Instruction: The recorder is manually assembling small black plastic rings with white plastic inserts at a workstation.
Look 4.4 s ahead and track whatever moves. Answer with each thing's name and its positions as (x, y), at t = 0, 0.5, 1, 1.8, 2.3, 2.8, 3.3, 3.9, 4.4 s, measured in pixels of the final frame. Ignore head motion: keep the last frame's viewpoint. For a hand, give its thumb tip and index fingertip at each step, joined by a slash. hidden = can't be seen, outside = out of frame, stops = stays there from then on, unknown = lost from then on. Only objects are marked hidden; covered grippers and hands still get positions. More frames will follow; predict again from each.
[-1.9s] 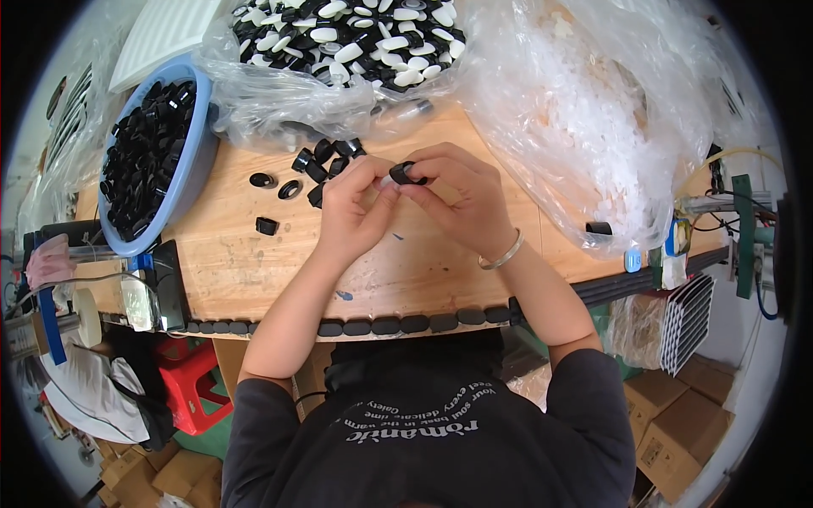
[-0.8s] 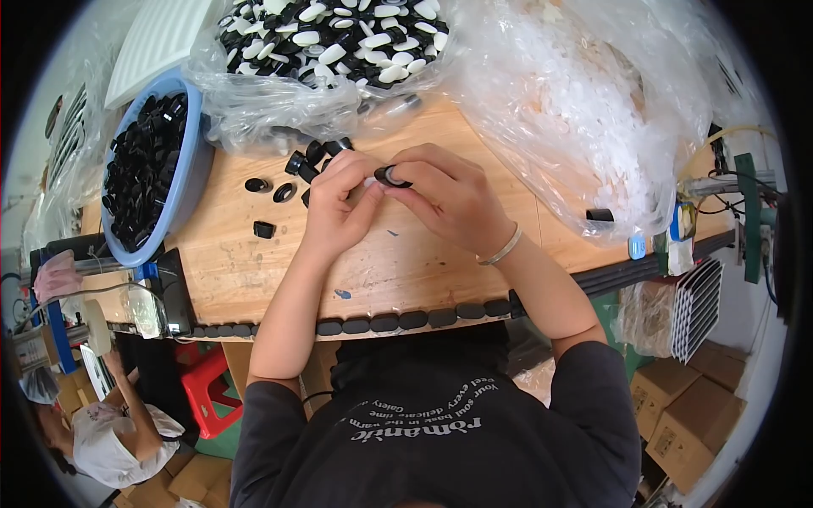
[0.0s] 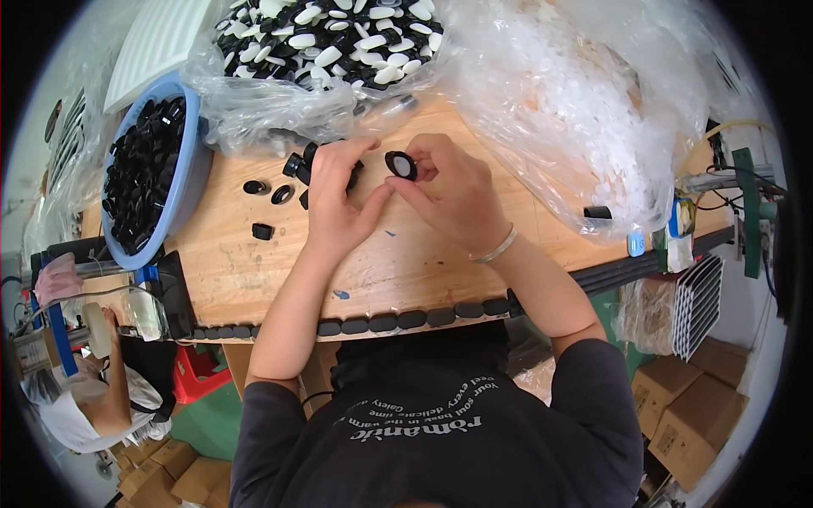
black oval plastic ring: (400, 165) (389, 173) (369, 166) (386, 167) (392, 173) (392, 172) (398, 176) stops
white oval plastic insert: (401, 166) (388, 174) (369, 166) (387, 167) hidden hidden hidden hidden hidden
left hand: (387, 183)/(374, 141) (380, 189)/(382, 156) (381, 185)/(364, 149) (392, 186)/(378, 150) (394, 188)/(387, 157) (395, 189)/(388, 157) (404, 195)/(394, 163) stops
right hand: (393, 178)/(410, 152) (383, 194)/(405, 177) (517, 88)/(519, 82) (479, 103)/(471, 103) (411, 178)/(422, 177) (401, 180)/(416, 173) (401, 192)/(405, 167) (401, 183)/(394, 170) (395, 180)/(389, 170)

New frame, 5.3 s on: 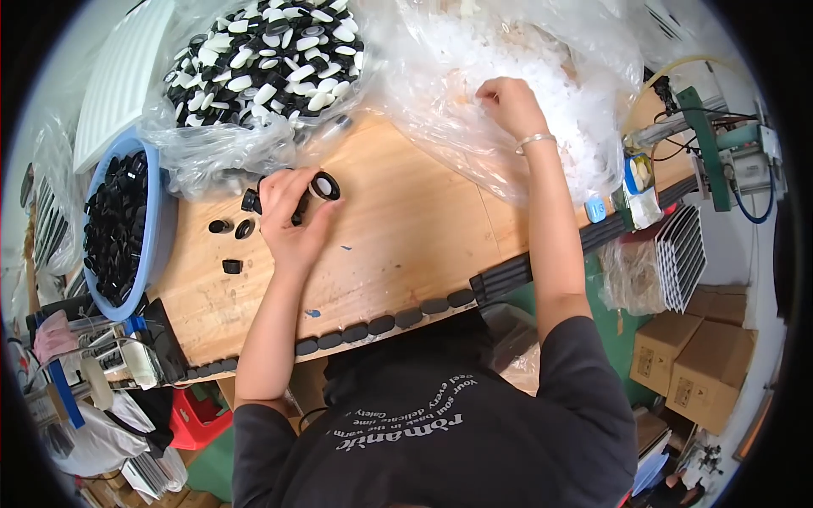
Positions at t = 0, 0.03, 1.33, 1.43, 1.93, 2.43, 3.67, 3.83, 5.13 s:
black oval plastic ring: (325, 187) (327, 187) (355, 188) (356, 188) (365, 190) (374, 186) (350, 168) (350, 166) hidden
small translucent plastic piece: hidden hidden (368, 173) (370, 172) (384, 177) hidden hidden hidden hidden
left hand: (334, 201)/(317, 172) (335, 202)/(319, 173) (359, 206)/(346, 173) (362, 203)/(349, 171) (373, 207)/(356, 174) (377, 208)/(358, 171) (325, 186)/(332, 189) (316, 182)/(326, 190) (316, 199)/(309, 179)
right hand: (487, 90)/(482, 88) (484, 97)/(479, 95) (372, 162)/(364, 154) (378, 167)/(371, 161) (384, 176)/(384, 165) (378, 181)/(377, 185) (354, 177)/(345, 158) (354, 173)/(344, 155) (481, 39)/(478, 36)

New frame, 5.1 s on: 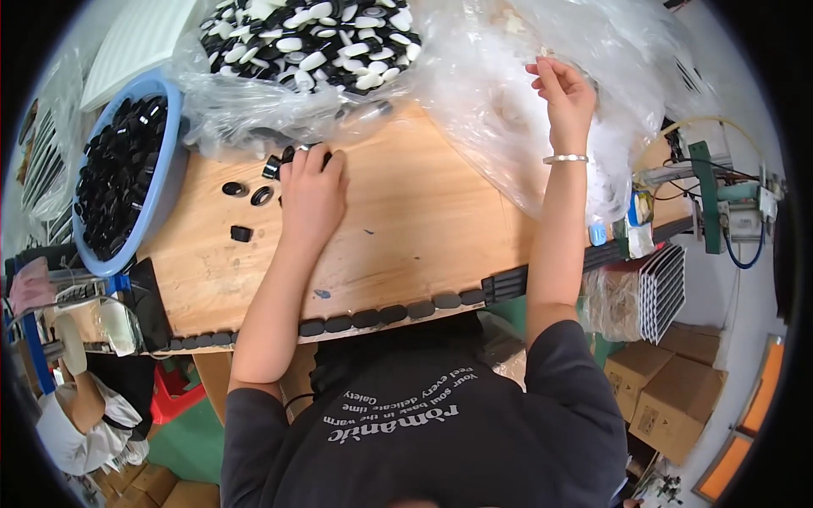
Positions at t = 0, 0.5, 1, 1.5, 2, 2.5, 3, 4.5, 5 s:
black oval plastic ring: (325, 157) (354, 177) (365, 173) (369, 175) (368, 178) (369, 178) (370, 183) (352, 159) (355, 158)
white oval plastic insert: hidden hidden hidden hidden hidden hidden hidden (387, 141) (378, 157)
left hand: (343, 177)/(341, 156) (355, 182)/(357, 162) (365, 184)/(369, 164) (362, 185)/(375, 165) (362, 188)/(376, 166) (364, 189)/(375, 167) (366, 191)/(374, 173) (355, 169)/(354, 143) (359, 171)/(352, 145)
right hand: (535, 61)/(531, 58) (413, 127)/(412, 120) (409, 135)/(410, 133) (532, 86)/(533, 81) (540, 105)/(539, 100) (507, 90)/(508, 88) (513, 83)/(513, 83) (392, 149)/(386, 127) (375, 164)/(375, 150)

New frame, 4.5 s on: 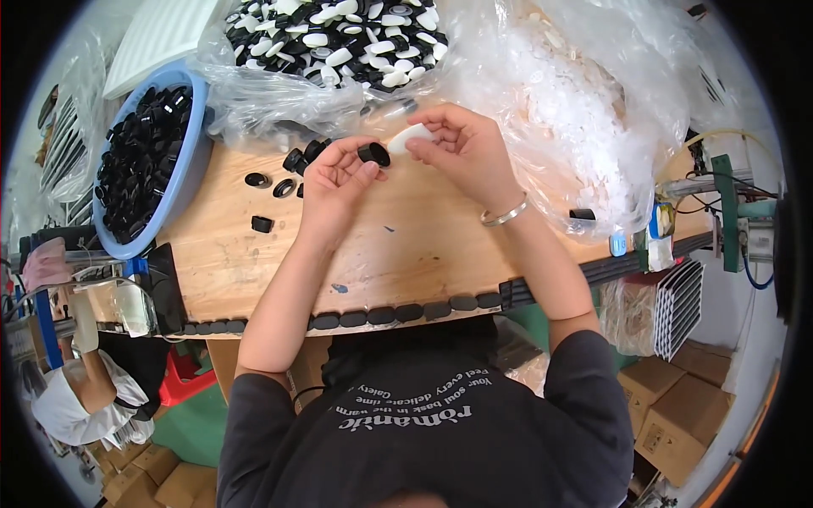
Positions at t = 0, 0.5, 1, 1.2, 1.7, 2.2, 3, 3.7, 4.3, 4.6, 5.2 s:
black oval plastic ring: (373, 155) (376, 154) (384, 155) (391, 152) (394, 147) (392, 152) (391, 162) (393, 168) (392, 166) (394, 163) (320, 135)
white oval plastic insert: (409, 138) (399, 154) (402, 155) (409, 148) (401, 147) (392, 154) (383, 166) (387, 170) (393, 167) (395, 164) (320, 135)
left hand: (375, 165)/(375, 139) (380, 168)/(374, 141) (384, 169)/(372, 147) (382, 168)/(376, 151) (372, 159)/(373, 161) (383, 164)/(383, 170) (377, 173)/(378, 163) (376, 178)/(376, 171) (378, 179)/(386, 162) (384, 179)/(381, 150) (335, 151)/(316, 122)
right hand: (413, 146)/(409, 124) (396, 161)/(397, 147) (399, 161)/(384, 157) (401, 156)/(389, 148) (396, 154)/(399, 136) (395, 159)/(412, 127) (396, 175)/(401, 162) (397, 179)/(400, 165) (395, 179)/(407, 164) (390, 179)/(408, 165) (591, 95)/(595, 91)

